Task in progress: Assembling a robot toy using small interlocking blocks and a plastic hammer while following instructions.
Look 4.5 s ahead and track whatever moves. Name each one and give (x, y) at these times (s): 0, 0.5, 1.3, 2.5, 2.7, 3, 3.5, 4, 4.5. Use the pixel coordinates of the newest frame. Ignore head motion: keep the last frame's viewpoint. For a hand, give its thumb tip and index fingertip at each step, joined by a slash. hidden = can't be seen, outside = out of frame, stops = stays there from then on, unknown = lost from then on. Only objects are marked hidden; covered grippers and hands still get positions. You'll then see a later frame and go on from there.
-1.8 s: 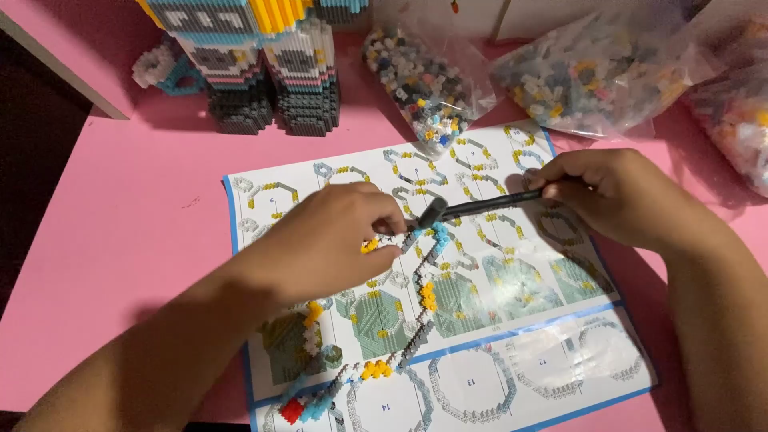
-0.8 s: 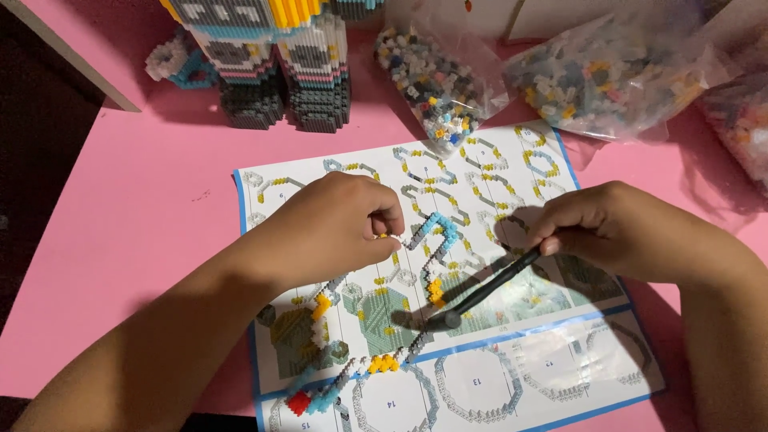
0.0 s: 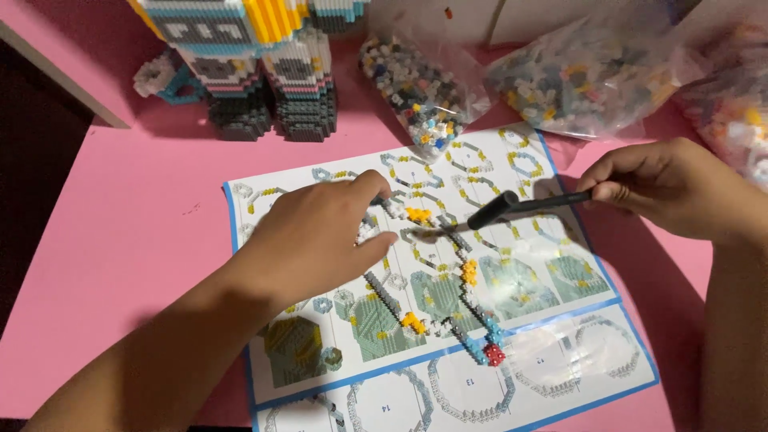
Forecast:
black plastic hammer: (534, 205) (524, 227) (523, 242) (515, 231) (510, 229) (551, 233) (522, 223) (498, 239) (543, 208)
multicolored block ring layer: (430, 274) (434, 275) (427, 258) (419, 223) (417, 223) (418, 222) (424, 219) (418, 223) (426, 227)
left hand: (387, 236)/(380, 205) (400, 326)/(431, 217) (403, 304)/(416, 197) (406, 264)/(382, 172) (407, 266)/(382, 173) (406, 265)/(380, 173) (387, 270)/(385, 178) (318, 254)/(297, 213) (335, 261)/(333, 232)
right hand: (593, 193)/(583, 201) (581, 210)/(567, 211) (584, 223)/(570, 223) (576, 211)/(560, 209) (570, 206)/(556, 206) (617, 214)/(603, 216) (584, 208)/(570, 210) (561, 212)/(542, 215) (602, 198)/(589, 199)

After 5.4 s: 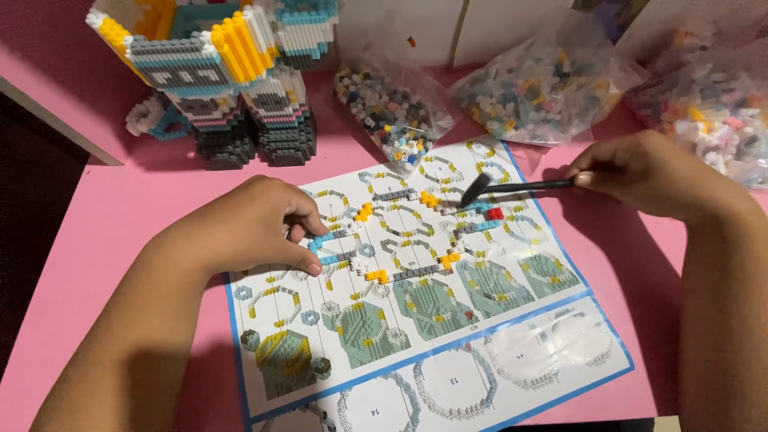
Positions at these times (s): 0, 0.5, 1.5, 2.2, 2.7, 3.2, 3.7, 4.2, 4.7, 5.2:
black plastic hammer: (526, 186) (476, 183) (407, 228) (476, 236) (565, 170) (603, 173) stops
multicolored block ring layer: (406, 235) (416, 240) (442, 246) (442, 242) (404, 238) (393, 233) (396, 197) (412, 179) stops
left hand: (317, 277)/(319, 243) (327, 280)/(326, 251) (355, 273)/(357, 228) (352, 269)/(352, 233) (318, 250)/(317, 220) (310, 233)/(310, 200) (310, 197)/(307, 181) (327, 191)/(318, 156) (323, 190)/(314, 159) (327, 186)/(314, 163)
right hand: (581, 180)/(570, 181) (529, 176)/(521, 178) (466, 201)/(458, 207) (525, 207)/(511, 206) (615, 145)/(624, 179) (525, 205)/(521, 194) (496, 196)/(493, 194) (510, 167)/(508, 172) stops

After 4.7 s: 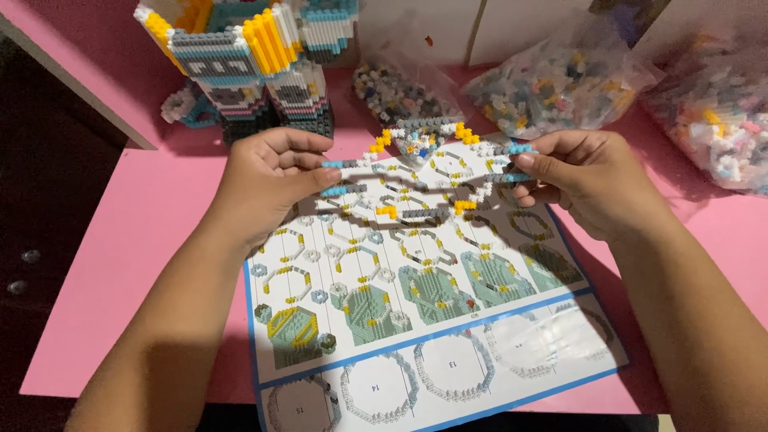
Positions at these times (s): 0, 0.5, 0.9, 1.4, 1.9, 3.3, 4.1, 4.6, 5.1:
multicolored block ring layer: (422, 170) (423, 174) (423, 206) (412, 233) (411, 218) (415, 214) (421, 219) (433, 217) (507, 224)
block robot torso: (222, 40) (222, 40) (222, 40) (222, 40) (222, 40) (222, 40) (240, 42) (215, 27) (345, 106)
block robot leg with dark boot: (241, 113) (241, 113) (241, 113) (241, 113) (241, 113) (241, 113) (253, 143) (250, 136) (326, 206)
block robot leg with dark boot: (301, 104) (301, 104) (301, 104) (301, 104) (301, 104) (301, 104) (315, 121) (305, 105) (394, 199)
left hand: (336, 176)/(329, 148) (340, 173)/(329, 152) (347, 217)/(352, 201) (429, 264)/(419, 185) (427, 249)/(408, 170) (355, 162)/(342, 124) (256, 118)/(193, 82) (244, 98)/(193, 59) (304, 109)/(339, 87)
right hand: (522, 160)/(522, 164) (519, 163)/(519, 167) (500, 192)/(514, 192) (436, 262)/(426, 186) (428, 256)/(419, 174) (470, 205)/(474, 194) (480, 251)/(469, 200) (490, 245)/(480, 198) (553, 243)/(562, 214)

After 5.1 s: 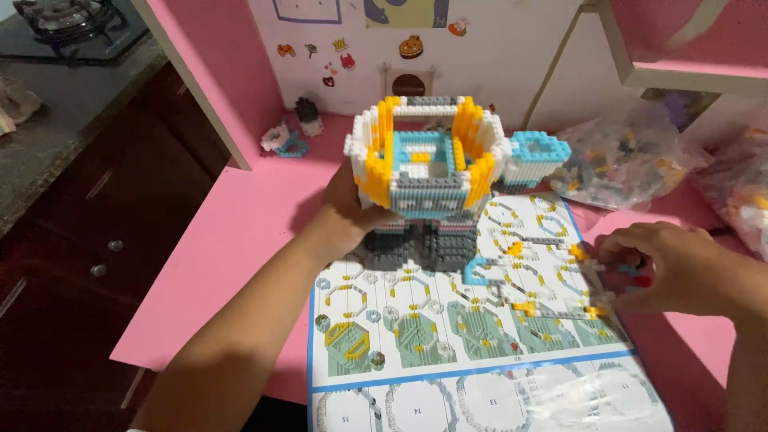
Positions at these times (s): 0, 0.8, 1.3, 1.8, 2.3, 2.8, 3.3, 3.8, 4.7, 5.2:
multicolored block ring layer: (554, 278) (557, 288) (556, 289) (554, 289) (553, 289) (553, 290) (556, 292) (555, 292) (558, 271) (535, 259)
block robot torso: (426, 156) (446, 153) (427, 152) (437, 151) (431, 149) (411, 136) (420, 143) (326, 101) (364, 104) (378, 94)
block robot leg with dark boot: (390, 238) (397, 241) (387, 245) (394, 230) (391, 230) (381, 216) (381, 218) (321, 172) (353, 174) (361, 168)
block robot leg with dark boot: (450, 240) (443, 232) (437, 232) (452, 226) (448, 226) (438, 213) (438, 215) (376, 154) (400, 159) (409, 159)
left hand: (391, 154)/(420, 139) (428, 216)/(383, 165) (418, 214)/(373, 158) (409, 207)/(395, 166) (412, 225)/(401, 178) (396, 208)/(385, 168) (392, 204)/(382, 163) (333, 165)/(312, 131) (361, 173)/(339, 142) (364, 170)/(334, 155)
right hand: (601, 303)/(611, 277) (580, 293)/(577, 246) (569, 294)/(579, 250) (566, 288)/(574, 251) (568, 286)/(579, 246) (559, 334)/(538, 247) (581, 349)/(545, 243) (585, 350)/(543, 247) (570, 326)/(555, 232) (536, 301)/(551, 222)

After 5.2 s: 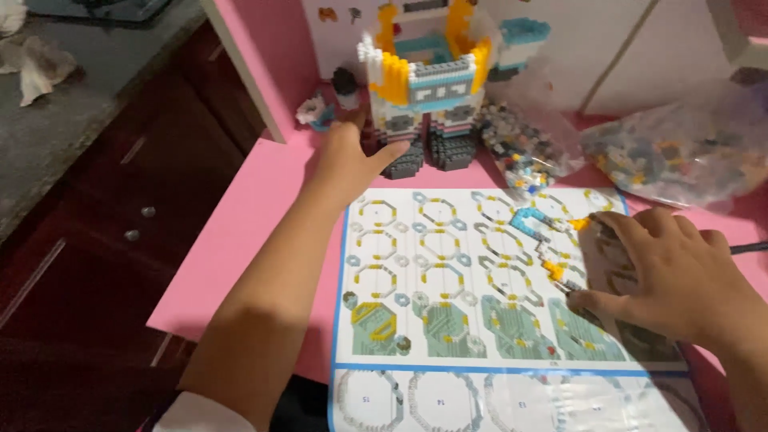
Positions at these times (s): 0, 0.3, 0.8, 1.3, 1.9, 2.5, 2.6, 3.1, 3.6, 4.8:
multicolored block ring layer: (582, 254) (581, 251) (580, 252) (580, 255) (584, 259) (594, 264) stops
block robot torso: (426, 60) (424, 56) (424, 56) (424, 56) (424, 56) (428, 59) (427, 62) (434, 59) (441, 45) (671, 64)
block robot leg with dark boot: (452, 136) (451, 135) (451, 135) (451, 135) (451, 135) (452, 136) (451, 140) (458, 145) (464, 139) (522, 228)
small light blue block ring: (324, 120) (333, 117) hidden hidden hidden (319, 142) stops
left hand: (404, 143)/(374, 126) (345, 118)/(320, 69) (363, 102)/(356, 79) (364, 127)/(358, 98) (359, 155)/(359, 107) (415, 125)/(375, 61) (425, 127)/(392, 75) (439, 127)/(407, 95) (435, 131)/(407, 90) (440, 124)/(447, 150)
right hand: (577, 300)/(605, 216) (580, 300)/(593, 212) (583, 303)/(588, 217) (582, 306)/(590, 218) (582, 308)/(588, 218) (473, 189)/(472, 68) (445, 151)/(429, 38) (426, 122)/(410, 66) (444, 106)/(433, 29) (631, 186)/(682, 25)

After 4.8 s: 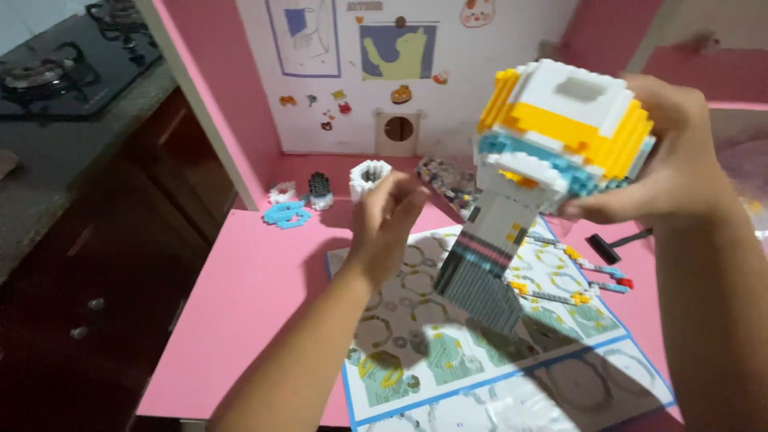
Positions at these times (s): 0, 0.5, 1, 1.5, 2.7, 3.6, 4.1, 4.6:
block robot torso: (564, 132) (525, 169) (536, 191) (552, 171) (548, 168) (536, 203) (585, 196) (581, 201)
block robot leg with dark boot: (490, 258) (470, 269) (466, 285) (471, 279) (453, 249) (472, 283) (435, 227) (433, 231)
left hand: (420, 190)/(422, 208) (485, 241)/(476, 235) (495, 246)/(462, 260) (514, 271)/(494, 237) (486, 273)/(457, 224) (512, 257)/(483, 237) (477, 236)/(423, 181) (482, 240)/(414, 177)
right hand: (568, 214)/(566, 111) (547, 233)/(601, 136) (546, 238)/(614, 156) (571, 213)/(622, 148) (575, 187)/(590, 158) (541, 250)/(615, 180) (598, 248)/(674, 174) (597, 242)/(671, 173)

